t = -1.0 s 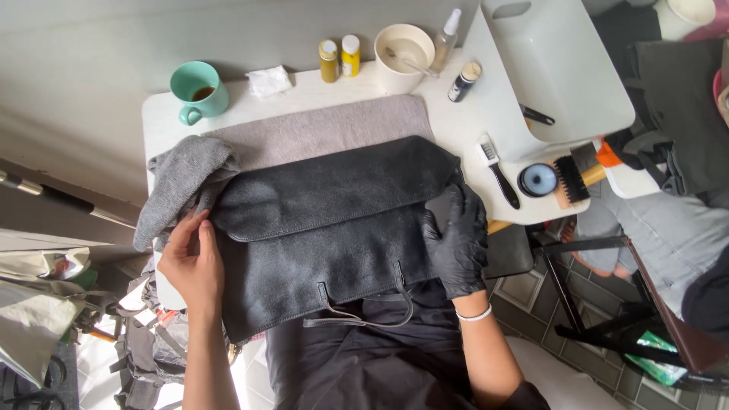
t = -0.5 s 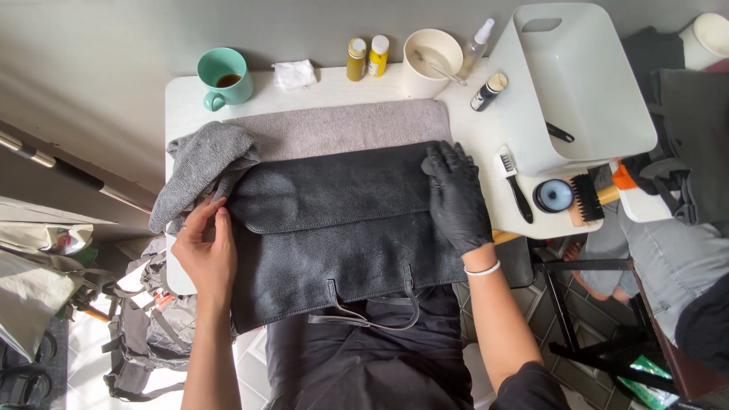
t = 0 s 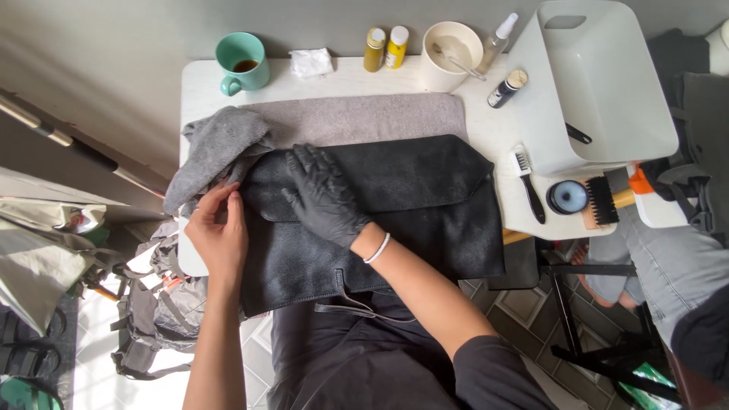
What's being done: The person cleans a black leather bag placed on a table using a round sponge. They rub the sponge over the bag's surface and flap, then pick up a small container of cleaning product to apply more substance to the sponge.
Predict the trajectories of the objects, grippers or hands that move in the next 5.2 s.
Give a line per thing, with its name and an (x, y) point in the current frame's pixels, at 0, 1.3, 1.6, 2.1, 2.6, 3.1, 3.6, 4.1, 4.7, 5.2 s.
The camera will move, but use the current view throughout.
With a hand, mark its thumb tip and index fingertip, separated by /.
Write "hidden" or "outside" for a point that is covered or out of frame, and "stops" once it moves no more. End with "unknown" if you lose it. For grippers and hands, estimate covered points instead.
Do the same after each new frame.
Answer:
crumpled gray cloth: (216, 154) (216, 154) (197, 171) (197, 174) (208, 165) stops
left hand: (234, 193)/(236, 184) (351, 167)/(323, 124) (282, 141)/(239, 101) (269, 142)/(249, 110) (348, 168)/(349, 130) (554, 213)/(548, 193) (534, 222)/(554, 216) (532, 229)/(545, 207) (543, 233)/(552, 202) (369, 299)/(374, 276)
right hand: (281, 194)/(286, 159) (309, 168)/(302, 146) (304, 172)/(303, 150) (321, 153)/(316, 145) (332, 144)/(327, 129) (305, 176)/(307, 153) (301, 185)/(302, 160) (303, 180)/(304, 159) (341, 152)/(337, 145) (564, 198)/(615, 186)

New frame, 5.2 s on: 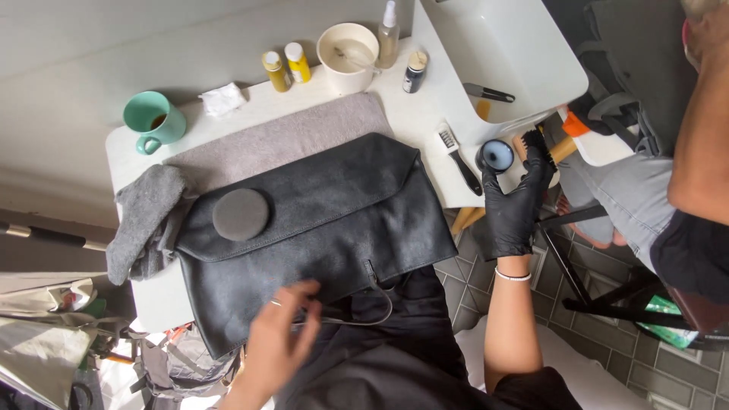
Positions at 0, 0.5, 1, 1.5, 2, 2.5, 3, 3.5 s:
small round jar of blue leather cream: (496, 156) (492, 157) (393, 216) (304, 291) (297, 282) (317, 243) (310, 227) (310, 226)
black jar lid with gold label: hidden hidden hidden hidden (290, 289) (253, 254) (253, 224) (270, 232)
left hand: (315, 312)/(316, 288) (314, 333)/(311, 347) (326, 307)/(339, 294) (284, 291)/(314, 279) (282, 280)/(305, 258) (261, 271)/(250, 237) (273, 244)/(248, 206) (287, 248)/(271, 217)
right hand: (487, 163)/(527, 140) (476, 159)/(494, 150) (376, 230)/(388, 210) (293, 315)/(296, 262) (286, 311)/(287, 260) (309, 268)/(318, 218) (298, 253)/(307, 212) (300, 260)/(306, 209)

